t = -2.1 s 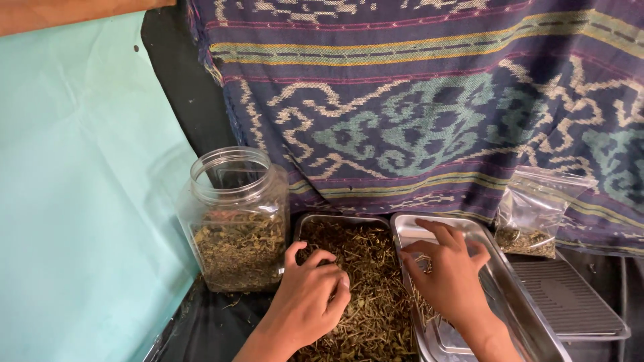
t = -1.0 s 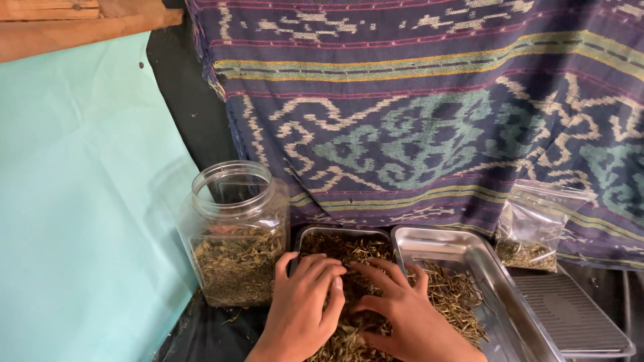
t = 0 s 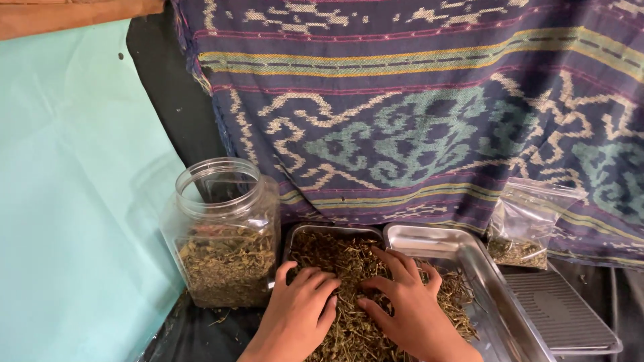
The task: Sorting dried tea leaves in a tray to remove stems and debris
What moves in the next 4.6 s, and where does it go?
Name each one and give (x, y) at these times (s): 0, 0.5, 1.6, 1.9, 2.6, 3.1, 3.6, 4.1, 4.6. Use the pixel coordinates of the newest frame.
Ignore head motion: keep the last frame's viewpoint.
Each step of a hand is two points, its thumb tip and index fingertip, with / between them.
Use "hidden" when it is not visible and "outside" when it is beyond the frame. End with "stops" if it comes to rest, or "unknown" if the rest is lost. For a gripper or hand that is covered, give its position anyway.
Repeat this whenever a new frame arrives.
left hand: (337, 298)/(338, 285) (336, 296)/(338, 285) (338, 292)/(342, 285) (349, 298)/(347, 285) (340, 291)/(338, 289) (338, 296)/(338, 292) (340, 312)/(335, 310) (350, 303)/(350, 291) (351, 299)/(352, 286)
right hand: (360, 300)/(361, 291) (360, 299)/(361, 287) (354, 308)/(354, 305) (359, 296)/(359, 294) (364, 295)/(355, 291) (386, 272)/(391, 272) (379, 292)/(381, 290) (361, 307)/(364, 302) (361, 300)/(361, 296)

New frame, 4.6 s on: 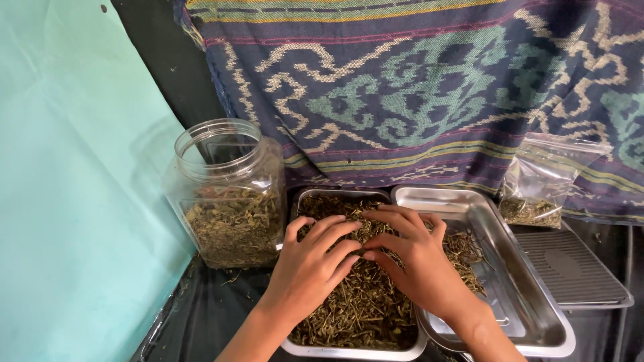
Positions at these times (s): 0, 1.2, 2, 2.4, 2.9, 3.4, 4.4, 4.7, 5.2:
thin dried tea stem: hidden hidden (356, 248) (389, 230) hidden hidden hidden hidden hidden
thin dried tea stem: hidden hidden hidden hidden hidden (361, 246) (415, 235) hidden hidden
left hand: (356, 257)/(357, 245) (339, 244)/(341, 240) (356, 253)/(351, 241) (342, 244)/(352, 227) (336, 246)/(336, 236) (352, 253)/(353, 236) (341, 249)/(340, 246) (338, 241)/(338, 238) (314, 228)/(331, 213)
right hand: (367, 258)/(366, 254) (371, 260)/(372, 257) (370, 253)/(363, 248) (390, 235)/(389, 231) (368, 255)/(354, 241) (370, 253)/(367, 245) (420, 228)/(432, 233) (384, 246)/(388, 242) (336, 290)/(320, 274)

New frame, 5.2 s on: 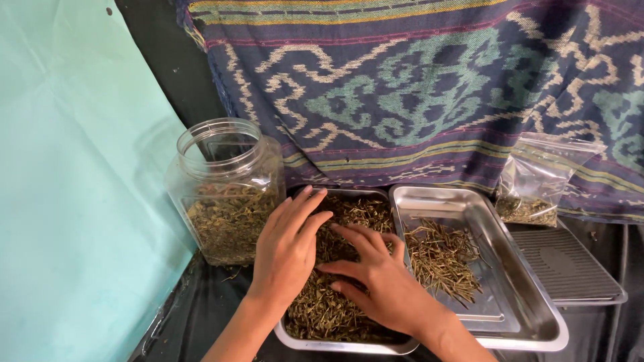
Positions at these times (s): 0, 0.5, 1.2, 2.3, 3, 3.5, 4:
left hand: (313, 225)/(329, 210) (320, 229)/(333, 214) (333, 238)/(338, 230) (333, 237)/(336, 231) (340, 241)/(344, 233) (352, 252)/(352, 243) (350, 252)/(346, 244)
right hand: (335, 285)/(319, 270) (349, 263)/(352, 258) (349, 278)/(355, 272) (336, 283)/(338, 268) (357, 255)/(356, 249) stops

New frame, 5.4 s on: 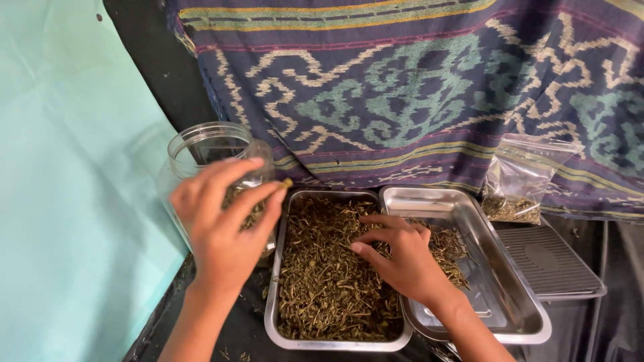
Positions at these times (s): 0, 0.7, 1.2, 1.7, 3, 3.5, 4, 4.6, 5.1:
left hand: (285, 188)/(271, 184) (302, 194)/(295, 186) (311, 318)/(291, 272) (326, 276)/(311, 253) (330, 256)/(327, 254) (323, 246)/(324, 244) (323, 249)/(323, 248) (327, 250)/(324, 250) (336, 262)/(333, 255)
right hand: (353, 247)/(353, 247) (354, 252)/(354, 243) (351, 253)/(352, 247) (353, 256)/(351, 247) (356, 247)/(361, 248) (344, 265)/(348, 262) (407, 222)/(411, 221) (366, 271)/(367, 267) (417, 233)/(409, 229)

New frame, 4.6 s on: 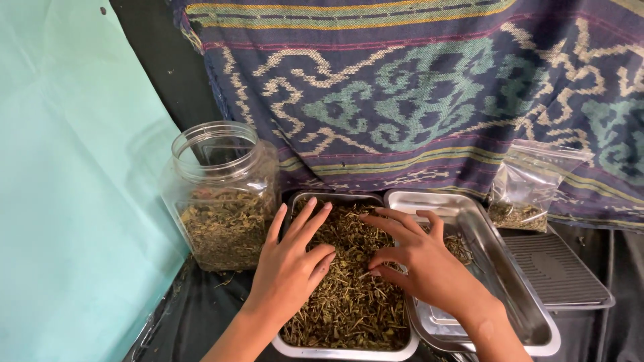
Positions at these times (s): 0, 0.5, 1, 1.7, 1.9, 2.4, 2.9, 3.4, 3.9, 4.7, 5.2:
small dried green tea leaf: hidden hidden hidden hidden hidden hidden (350, 256) (347, 260) (350, 253) (351, 255) (318, 212)
left hand: (333, 256)/(330, 255) (343, 267)/(339, 260) (342, 267)/(337, 270) (344, 265)/(346, 261) (338, 259)/(340, 258) (336, 261)/(339, 260) (342, 260)/(344, 255) (339, 259)/(342, 257) (347, 259)/(344, 254) (350, 262)/(344, 255) (318, 218)/(310, 211)
right hand: (373, 277)/(375, 273) (425, 239)/(417, 235) (370, 255)/(367, 252) (356, 263)/(355, 260) (370, 253)/(366, 244) (361, 265)/(363, 263) (360, 256)/(353, 255) (351, 260)/(346, 254) (355, 254)/(352, 249) (356, 253)/(353, 246) (367, 250)/(379, 254)

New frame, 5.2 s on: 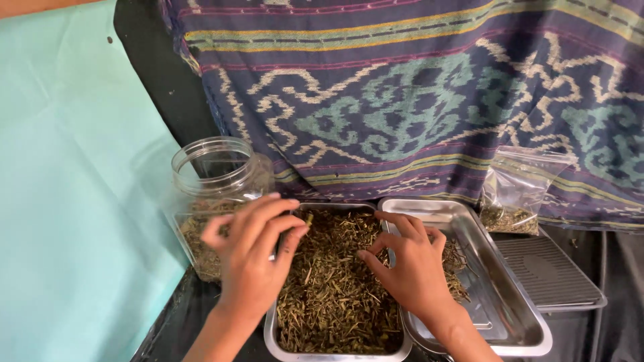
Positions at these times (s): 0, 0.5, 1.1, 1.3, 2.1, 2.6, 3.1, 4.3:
left hand: (308, 225)/(300, 219) (218, 166)/(222, 170) (353, 323)/(325, 259) (345, 290)/(331, 258) (331, 265)/(328, 255) (333, 267)/(331, 256) (337, 273)/(336, 261) (336, 271)/(336, 265)
right hand: (358, 256)/(371, 260) (359, 255)/(369, 262) (359, 256)/(367, 261) (360, 255)/(368, 259) (337, 296)/(339, 271) (363, 260)/(361, 259) (361, 299)/(365, 290) (346, 278)/(352, 271)

